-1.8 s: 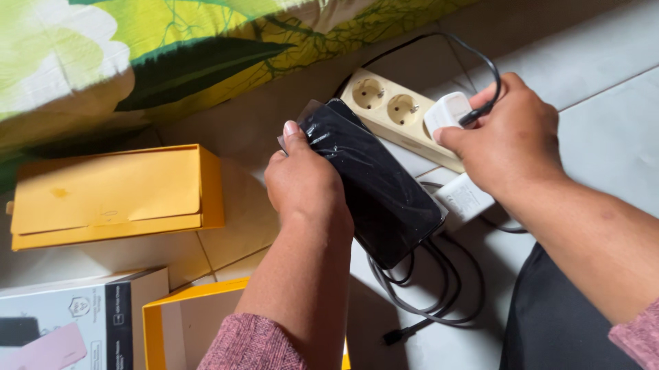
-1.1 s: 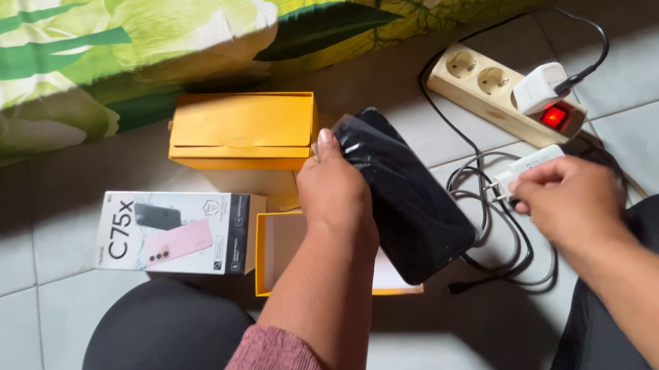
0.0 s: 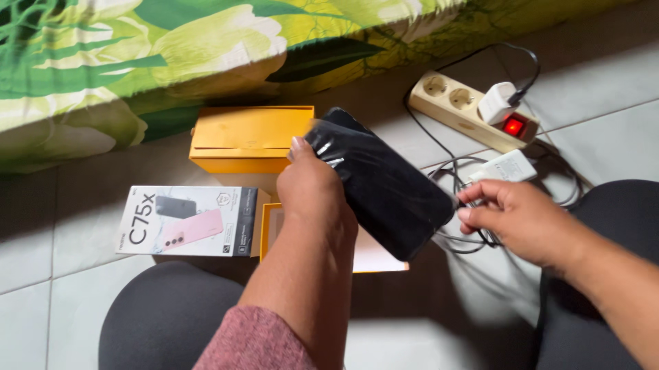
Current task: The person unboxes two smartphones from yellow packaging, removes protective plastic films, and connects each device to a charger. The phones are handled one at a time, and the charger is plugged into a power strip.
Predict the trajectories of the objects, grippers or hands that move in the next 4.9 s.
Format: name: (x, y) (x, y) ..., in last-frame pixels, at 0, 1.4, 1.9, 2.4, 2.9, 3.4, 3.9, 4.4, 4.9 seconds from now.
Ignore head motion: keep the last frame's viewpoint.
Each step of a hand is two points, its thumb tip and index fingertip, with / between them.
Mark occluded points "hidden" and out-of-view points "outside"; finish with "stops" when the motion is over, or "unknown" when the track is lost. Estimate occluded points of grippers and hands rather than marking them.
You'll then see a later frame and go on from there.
black smartphone in plastic film: (381, 185) (418, 118) (426, 116) (421, 127) (424, 117) (426, 116) (363, 164) stops
black charging cable: (458, 200) (463, 215) (465, 213) (450, 218) (441, 210) (437, 208) (432, 206) (398, 293) (398, 293)
yellow box base with white inner tray: (245, 164) (245, 164) (245, 164) (245, 164) (245, 164) (245, 164) (245, 164) (245, 164) (303, 156)
left hand: (292, 144)/(322, 143) (293, 108)/(329, 101) (312, 93)/(328, 102) (347, 102)/(357, 103) (356, 87)/(361, 96) (363, 91)/(357, 98) (363, 114)/(355, 116) (231, 136)/(223, 134) (206, 144)/(209, 136)
right hand: (459, 211)/(456, 210) (486, 159)/(469, 166) (476, 173)/(466, 183) (453, 196)/(450, 184) (438, 191)/(439, 178) (442, 190)/(447, 175) (437, 190)/(448, 174) (361, 162)/(372, 144) (331, 150)/(347, 102)

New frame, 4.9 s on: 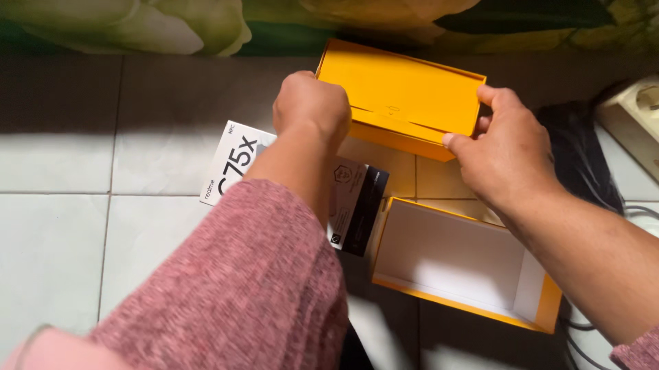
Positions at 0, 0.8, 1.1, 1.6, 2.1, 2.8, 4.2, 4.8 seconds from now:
black smartphone in loose plastic film: hidden hidden hidden (352, 141) (352, 141) (352, 141) (393, 115) (411, 136)
flat yellow cardboard insert: (399, 92) (397, 117) (396, 112) (299, 132) (298, 171) (252, 181) stops
yellow box base with white inner tray: (399, 140) (404, 164) (405, 166) (368, 128) stops
left hand: (325, 104)/(325, 97) (318, 113)/(310, 101) (317, 98)/(307, 95) (219, 146)/(215, 147) (211, 183)/(208, 187) (228, 136)/(210, 118) (341, 145)/(338, 136) (351, 131)/(360, 138)
right hand: (449, 139)/(479, 92) (455, 158)/(471, 116) (443, 158)/(467, 119) (371, 166)/(392, 122) (347, 174)/(357, 143) (380, 162)/(392, 132) (448, 104)/(451, 121) (480, 155)/(489, 172)

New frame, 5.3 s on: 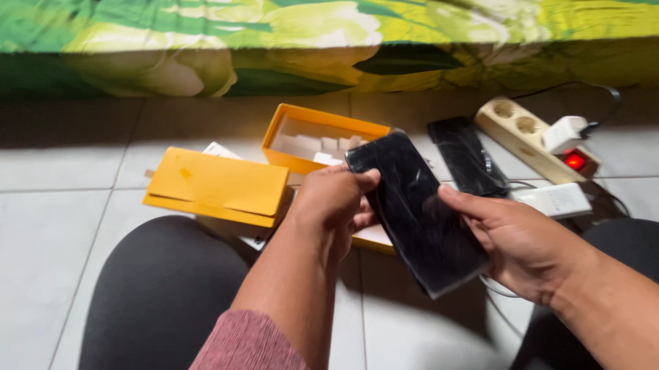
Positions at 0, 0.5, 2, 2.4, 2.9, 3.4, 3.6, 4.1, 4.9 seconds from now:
black smartphone in loose plastic film: (417, 213) (480, 222) (508, 231) (498, 230) (499, 239) (495, 235) (468, 219) (463, 215) (503, 245)
left hand: (375, 171)/(379, 167) (401, 160)/(404, 157) (396, 161)/(396, 151) (402, 163)/(397, 157) (398, 169)/(392, 159) (397, 160)/(393, 152) (377, 154)/(371, 144) (367, 157)/(362, 144) (413, 167)/(404, 156)
right hand: (446, 187)/(422, 208) (477, 195)/(459, 196) (481, 196)/(460, 195) (472, 196)/(467, 192) (478, 170)/(461, 172) (501, 150)/(490, 148) (510, 176)/(498, 182) (517, 202)/(505, 201) (474, 183)/(450, 189)

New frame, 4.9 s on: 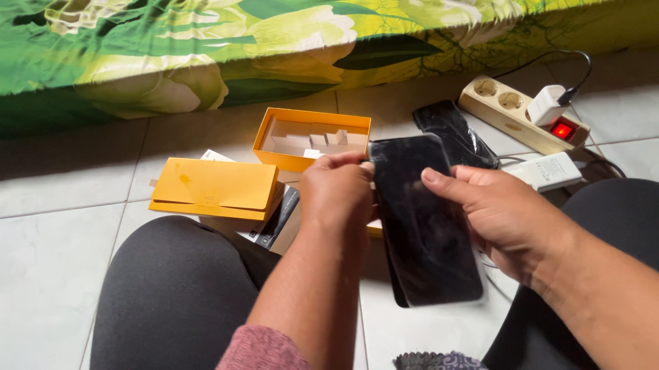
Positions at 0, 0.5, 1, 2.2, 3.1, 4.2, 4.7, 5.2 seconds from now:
black smartphone in loose plastic film: (424, 220) (438, 221) (438, 221) (436, 222) (435, 225) (438, 165) (445, 142) (443, 144)
large white charger with printed label: (544, 173) (544, 173) (544, 173) (544, 173) (544, 173) (544, 173) (516, 160) (515, 151)
grey charging cable: (610, 166) (610, 166) (610, 166) (610, 166) (610, 166) (610, 166) (610, 166) (582, 125)
left hand: (371, 162)/(365, 152) (365, 166)/(371, 162) (356, 164)/(363, 161) (358, 171)/(362, 165) (371, 170)/(371, 168) (431, 166)/(422, 155) (438, 144)/(431, 136) (436, 147)/(430, 139)
right hand: (427, 172)/(413, 181) (437, 177)/(421, 184) (435, 175)/(420, 182) (431, 173)/(428, 180) (426, 180)/(412, 187) (524, 165)/(522, 173) (523, 179)/(552, 189) (519, 177)/(526, 183)

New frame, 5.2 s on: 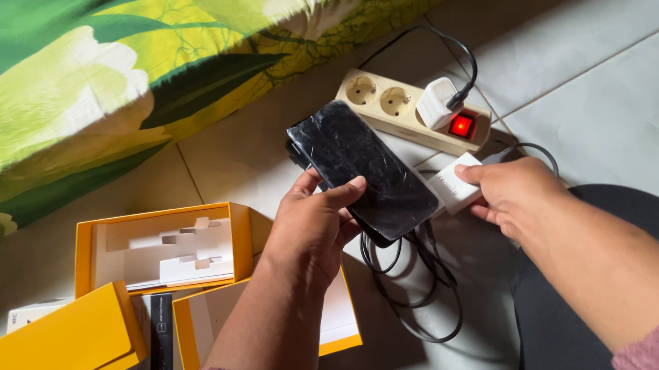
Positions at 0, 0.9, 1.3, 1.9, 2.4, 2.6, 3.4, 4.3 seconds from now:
black smartphone in loose plastic film: (364, 173) (308, 144) (308, 143) (313, 144) (313, 145) (312, 145) (312, 149) (288, 165)
large white charger with printed label: (455, 183) (323, 103) (326, 85) (339, 100) (350, 103) (359, 104) (368, 110) (399, 107)
grey charging cable: (537, 151) (364, 177) (368, 169) (378, 161) (385, 159) (390, 160) (402, 165) (510, 134)
left hand: (357, 183)/(347, 167) (310, 156)/(298, 142) (311, 155)/(299, 141) (315, 153)/(303, 139) (316, 155)/(302, 141) (316, 156)/(301, 141) (313, 161)/(295, 145) (287, 179)/(272, 159)
right hand: (457, 170)/(464, 171) (399, 85)/(425, 70) (398, 63)/(424, 50) (393, 94)/(419, 84) (396, 100)/(421, 88) (402, 101)/(427, 89) (395, 117)/(424, 100) (414, 176)/(419, 169)

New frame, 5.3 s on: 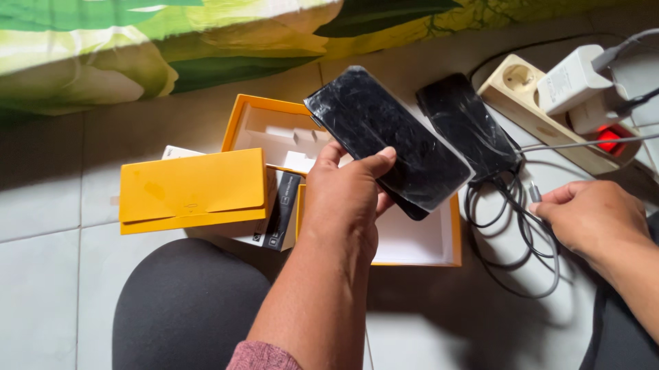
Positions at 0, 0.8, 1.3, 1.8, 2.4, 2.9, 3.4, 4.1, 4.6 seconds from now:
black smartphone in loose plastic film: (389, 142) (440, 114) (463, 113) (446, 119) (382, 154) (394, 151) (386, 146) (397, 142) (370, 121)
grey charging cable: (587, 143) outside outside outside (600, 131) (584, 136) (576, 141) (571, 138) (592, 134)
left hand: (389, 154)/(367, 133) (441, 121)/(422, 116) (464, 120)/(442, 113) (451, 130)/(430, 118) (384, 163)/(371, 150) (386, 153)/(384, 152) (375, 153)/(380, 155) (385, 156)/(375, 158) (402, 132)/(385, 119)
right hand: (535, 209)/(547, 213) (557, 164)/(535, 178) (565, 157)/(540, 167) (533, 171)/(515, 186) (436, 211)/(429, 220) (446, 200)/(440, 212) (438, 206)/(441, 192) (444, 200)/(458, 190) (471, 195)/(477, 186)

